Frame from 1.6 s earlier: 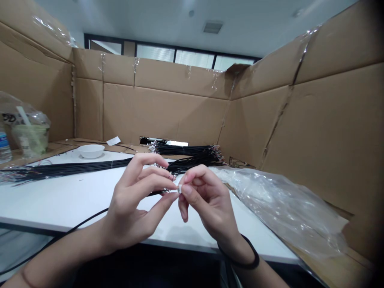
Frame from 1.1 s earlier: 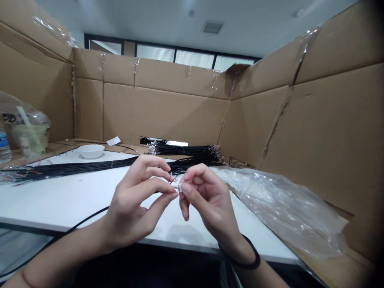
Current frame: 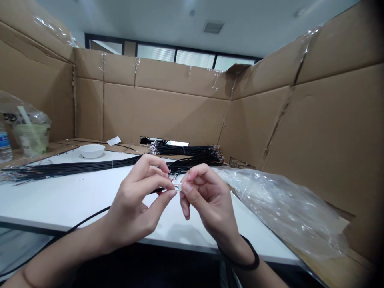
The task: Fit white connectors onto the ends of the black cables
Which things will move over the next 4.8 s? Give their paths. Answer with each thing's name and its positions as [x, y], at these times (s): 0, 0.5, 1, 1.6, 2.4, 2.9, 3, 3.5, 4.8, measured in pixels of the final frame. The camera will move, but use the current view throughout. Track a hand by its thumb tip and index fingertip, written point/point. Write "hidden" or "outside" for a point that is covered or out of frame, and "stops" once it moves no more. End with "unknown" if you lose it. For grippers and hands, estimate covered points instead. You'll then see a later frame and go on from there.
left hand: [171, 187]/[175, 193] [172, 189]/[177, 189] [169, 185]/[175, 167] [170, 189]/[178, 173] [171, 191]/[180, 177] [174, 192]/[180, 175] [173, 192]/[180, 175] [172, 193]/[180, 178] [167, 191]/[174, 174]
right hand: [183, 180]/[189, 182] [182, 181]/[187, 183] [185, 185]/[180, 177] [185, 185]/[180, 179] [187, 187]/[180, 180] [181, 191]/[179, 185] [182, 190]/[180, 186] [187, 189]/[180, 184] [182, 188]/[181, 186]

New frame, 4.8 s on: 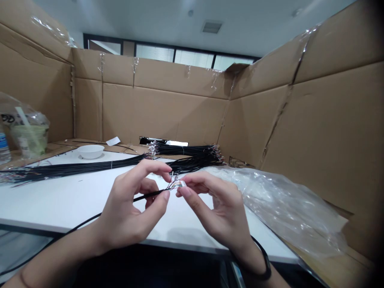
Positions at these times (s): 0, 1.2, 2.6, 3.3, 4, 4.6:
black cable: [91, 219] [90, 222] [90, 222] [91, 223] [144, 204] [144, 204]
small white connector: [182, 185] [180, 185] [181, 188] [180, 194] [181, 199] [181, 199]
left hand: [166, 191]/[172, 174] [168, 185]/[175, 186] [170, 189]/[172, 193] [165, 195]/[161, 203] stops
right hand: [181, 188]/[179, 186] [181, 180]/[183, 200] [183, 180]/[188, 203] [181, 186]/[186, 209] stops

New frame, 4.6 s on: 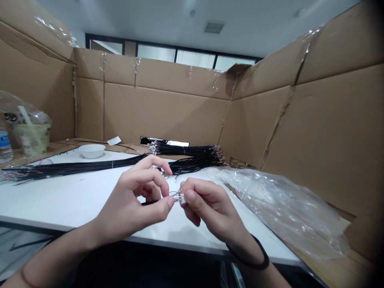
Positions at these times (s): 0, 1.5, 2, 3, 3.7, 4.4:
left hand: [172, 196]/[164, 203] [171, 196]/[164, 203] [172, 198]/[165, 204] [175, 194]/[168, 202] [176, 193]/[173, 203] [175, 191]/[176, 204]
right hand: [184, 189]/[188, 211] [183, 190]/[187, 211] [184, 190]/[187, 212] [183, 191]/[188, 213] [181, 192]/[190, 214] [178, 194]/[190, 212]

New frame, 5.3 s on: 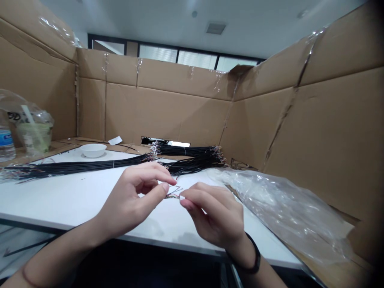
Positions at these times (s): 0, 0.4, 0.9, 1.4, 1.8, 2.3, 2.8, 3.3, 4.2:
black cable: [42, 242] [43, 241] [42, 240] [86, 219] [87, 219] [51, 242] stops
left hand: [169, 183]/[178, 192] [168, 181]/[167, 198] [169, 188]/[175, 194] [169, 189]/[175, 191] [169, 190]/[177, 190] [171, 190]/[177, 193] [173, 185]/[175, 192] [173, 185]/[175, 189] [169, 183]/[178, 187]
right hand: [183, 200]/[181, 207] [183, 198]/[181, 207] [182, 192]/[185, 210] [182, 190]/[182, 189] [182, 192]/[177, 186] [181, 192]/[173, 182] [181, 188]/[173, 183] [181, 189]/[174, 183] [180, 189]/[177, 183]

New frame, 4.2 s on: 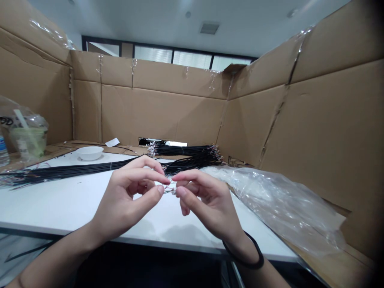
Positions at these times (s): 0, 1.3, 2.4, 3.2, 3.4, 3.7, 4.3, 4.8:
black cable: [42, 246] [139, 202] [138, 204] [141, 205] [140, 205] [78, 229] [40, 245] [140, 209]
left hand: [163, 184]/[173, 187] [167, 191]/[170, 196] [165, 197]/[175, 196] [167, 192]/[167, 202] [169, 195]/[169, 198] [166, 191]/[173, 199] [160, 191]/[170, 197] [163, 197]/[166, 208]
right hand: [175, 189]/[172, 183] [179, 185]/[177, 174] [180, 189]/[178, 182] [173, 202]/[174, 200] [174, 198]/[175, 203] [175, 193]/[177, 200] [178, 189]/[179, 186] [172, 193]/[171, 191]

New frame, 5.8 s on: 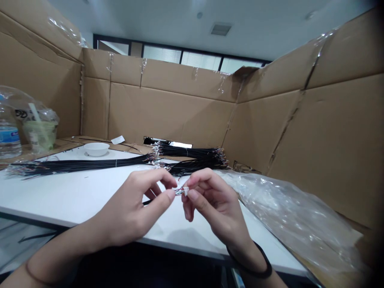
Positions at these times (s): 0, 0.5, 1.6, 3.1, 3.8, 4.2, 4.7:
black cable: [147, 203] [93, 218] [97, 214] [97, 213] [98, 211] stops
left hand: [173, 191]/[178, 196] [174, 192]/[167, 210] [178, 194]/[171, 206] [179, 195]/[171, 209] [177, 196]/[173, 206] [175, 196]/[175, 205] [178, 196]/[174, 204]
right hand: [188, 188]/[188, 189] [185, 189]/[186, 189] [189, 188]/[184, 181] [191, 190]/[184, 198] [191, 190]/[190, 209] [193, 192]/[187, 204] [195, 192]/[188, 204]

